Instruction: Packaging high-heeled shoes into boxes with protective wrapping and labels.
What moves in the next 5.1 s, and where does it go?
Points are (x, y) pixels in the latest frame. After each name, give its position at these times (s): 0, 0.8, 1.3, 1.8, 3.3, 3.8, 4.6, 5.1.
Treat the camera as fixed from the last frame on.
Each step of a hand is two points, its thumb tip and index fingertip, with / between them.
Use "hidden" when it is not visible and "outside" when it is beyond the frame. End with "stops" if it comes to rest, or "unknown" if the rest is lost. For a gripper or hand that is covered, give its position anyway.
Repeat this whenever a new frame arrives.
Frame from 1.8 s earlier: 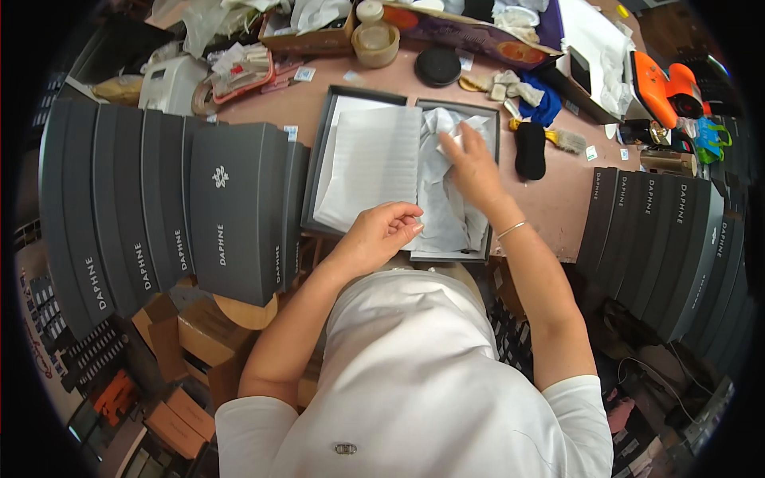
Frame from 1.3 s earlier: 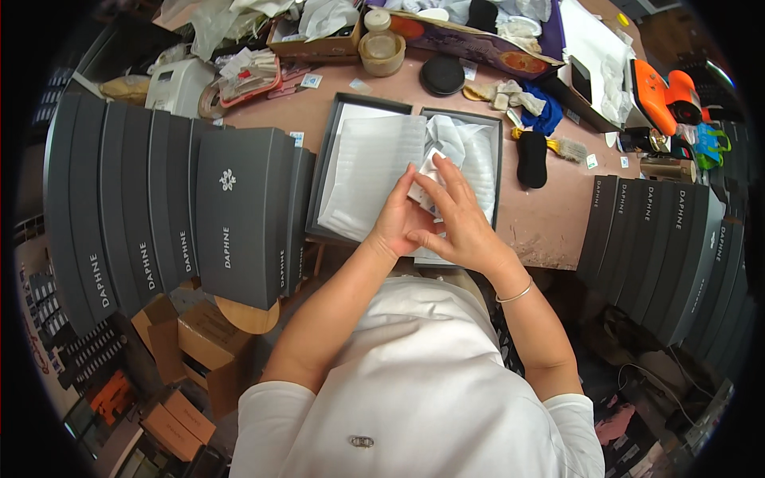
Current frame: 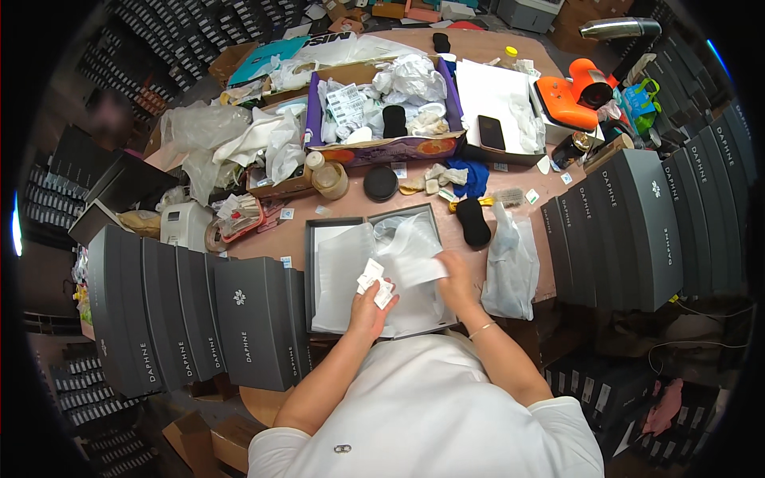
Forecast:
teal high-heeled sandal: hidden (420, 257) (418, 256) (405, 262) (372, 290) (422, 270) (388, 285) (368, 279)
translucent white shoe bag: hidden (419, 267) (416, 262) (407, 268) (342, 250) (306, 262) stops
white paper labels: (377, 283) (405, 272) (397, 275) (383, 279) (383, 279) (383, 279) hidden hidden
white foam wrapping sheet: (400, 257) (413, 265) (411, 270) (410, 247) stops
left hand: (378, 279)/(380, 273) (380, 272)/(375, 258) (381, 275)/(406, 277) (377, 290)/(368, 273) (252, 193)/(270, 189) (370, 287)/(369, 276) (356, 266)/(401, 264) (376, 286)/(375, 256)
right hand: (438, 272)/(436, 254) (441, 260)/(456, 231) (435, 258)/(442, 239) (405, 248)/(397, 216) (414, 334)/(402, 304) (461, 304)/(446, 280) (404, 315)/(402, 289) (391, 303)/(409, 258)

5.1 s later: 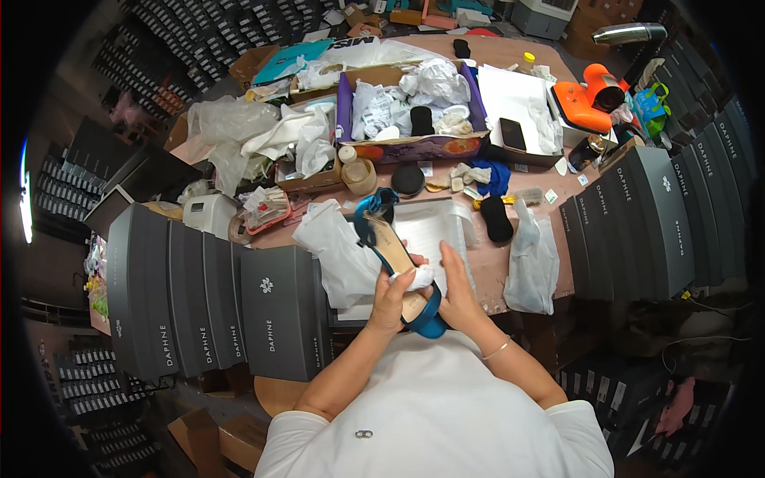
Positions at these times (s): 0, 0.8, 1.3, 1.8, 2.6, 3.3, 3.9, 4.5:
teal high-heeled sandal: (400, 265) (425, 275) (454, 275) (393, 249) (345, 251) (383, 238) (427, 255) (436, 238)
teal high-heeled sandal: (532, 261) (532, 261) (532, 261) (532, 261) (532, 261) (532, 261) (514, 253) (490, 243)
translucent white shoe bag: (532, 261) (532, 261) (532, 261) (532, 261) (532, 261) (532, 261) (532, 261) (490, 243)
black oval sponge: (496, 220) (496, 220) (496, 220) (489, 210) (391, 262) (395, 274) (495, 217) (495, 217)
left hand: (410, 271)/(407, 244) (402, 259)/(430, 263) (427, 262)/(447, 259) (379, 243)/(386, 232) (320, 240)/(336, 227) (361, 236)/(393, 225) (391, 230)/(422, 226) (484, 303)/(463, 262)
right hand: (422, 290)/(441, 246) (437, 291)/(430, 305) (494, 265)/(480, 261) (483, 223)/(492, 203) (417, 270)/(398, 253) (407, 287)/(397, 274) (498, 229)/(513, 205) (484, 259)/(484, 246)

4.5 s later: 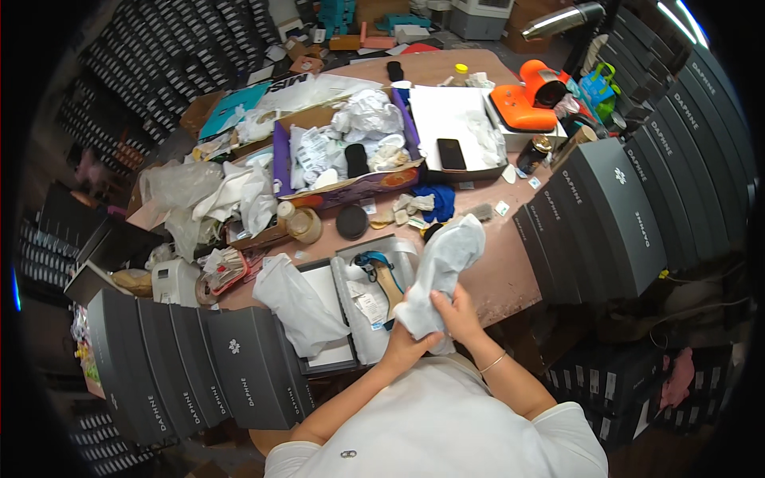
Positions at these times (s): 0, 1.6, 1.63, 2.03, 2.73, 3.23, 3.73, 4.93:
teal high-heeled sandal: (440, 275) (343, 300) (344, 301) (341, 311) (378, 314) (362, 302) (383, 294) (386, 307)
translucent white shoe bag: (440, 275) (277, 300) stops
left hand: (440, 337)/(415, 298) (331, 298)/(349, 287) (335, 300)/(352, 289) (337, 307)/(353, 299) (343, 299)/(357, 287) (369, 320)/(374, 303) (379, 325)/(376, 312) (382, 344)/(369, 319)
right hand: (434, 293)/(433, 279) (376, 331)/(361, 309) (374, 327)/(360, 306) (360, 363)/(361, 340) (412, 291)/(378, 301) (409, 314)/(390, 318) (401, 301)/(396, 274) (383, 313)/(395, 277)

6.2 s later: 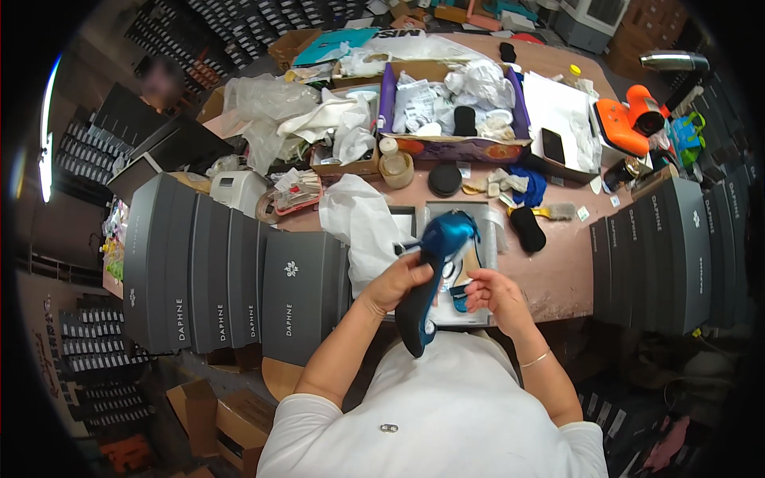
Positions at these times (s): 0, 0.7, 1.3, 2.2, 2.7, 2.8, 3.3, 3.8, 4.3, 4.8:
teal high-heeled sandal: (469, 269) (469, 269) (469, 269) (469, 269) (469, 269) (475, 263) (484, 309) (465, 324) (592, 293) (507, 340)
teal high-heeled sandal: (430, 275) (486, 278) (509, 284) (456, 309) (566, 279) (553, 276) (558, 278) (565, 282) stops
translucent white shoe bag: (359, 227) (371, 233) (387, 200) (459, 320) (567, 283) (553, 281) (571, 284) stops
translucent white shoe bag: hidden hidden (391, 256) (391, 256) (391, 256) (391, 256) (391, 256) (391, 256) (432, 209) (424, 221)
left hand: (430, 271)/(439, 272) (331, 201)/(325, 194) (409, 234)/(402, 231) (451, 380)/(467, 376) (465, 269)/(448, 250) (451, 251)/(443, 243) (476, 285)/(480, 282) (418, 234)/(404, 216) (415, 231)/(405, 231) (419, 275)/(446, 252)
right hand: (494, 276)/(469, 277) (505, 332)/(475, 312) (540, 354)/(497, 327) (443, 314)/(452, 286) (546, 292)/(564, 273) (541, 300)/(554, 282) (539, 310)/(541, 261) (490, 356)/(480, 310) (575, 323)/(536, 283) (498, 346)/(470, 311)

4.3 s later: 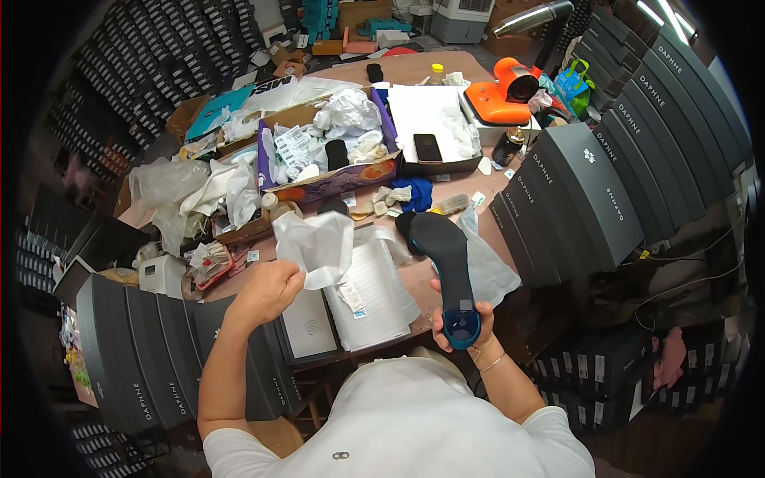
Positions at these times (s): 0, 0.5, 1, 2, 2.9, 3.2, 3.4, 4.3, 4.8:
teal high-heeled sandal: (447, 275) (356, 340) (336, 276) (349, 297) (326, 299) (319, 300) (317, 304) (428, 275) (356, 298)
translucent white shoe bag: (313, 247) (303, 261) (344, 263) (362, 296) (359, 348) (303, 330) (306, 333) (429, 280) (359, 302)
white paper labels: (351, 298) (351, 298) (351, 298) (351, 298) (351, 298) (351, 298) (351, 298) (358, 253) (357, 272)
left hand: (300, 272)/(294, 275) (314, 309)/(328, 282) (354, 331)/(376, 306) (405, 346)/(425, 321) (345, 336)/(355, 330) (290, 355)/(316, 338) (293, 364)/(314, 343) (359, 272)/(366, 254) (349, 341)/(360, 346)
right hand: (483, 303)/(432, 281) (406, 350)/(377, 327) (352, 310)/(350, 305) (364, 307)/(364, 283) (376, 319)/(370, 308) (332, 375)/(311, 367) (350, 379)/(335, 376) (437, 306)/(430, 288) (371, 322)/(373, 304)

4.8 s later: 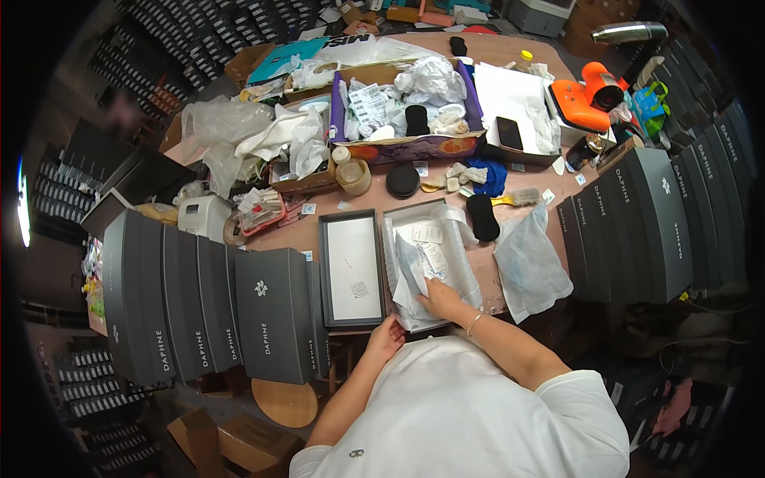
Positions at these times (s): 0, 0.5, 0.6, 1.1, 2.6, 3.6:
teal high-heeled sandal: (531, 261) (531, 261) (531, 261) (531, 261) (425, 271) hidden
translucent white shoe bag: (531, 261) (531, 261) (531, 261) (531, 261) (426, 267) (413, 275)
white foam wrapping sheet: (433, 269) (396, 274) (388, 276) (441, 270) (455, 259) (405, 271)
left hand: (391, 313)/(400, 320) (428, 333)/(431, 324) (414, 319)/(415, 310) (431, 287)/(425, 260) (449, 269)/(421, 252) (383, 299)/(375, 289)
right hand: (418, 298)/(424, 280) (412, 306)/(412, 283) (418, 303)/(419, 279) (560, 302)/(569, 283) (464, 297)/(469, 287) (413, 272)/(419, 232)

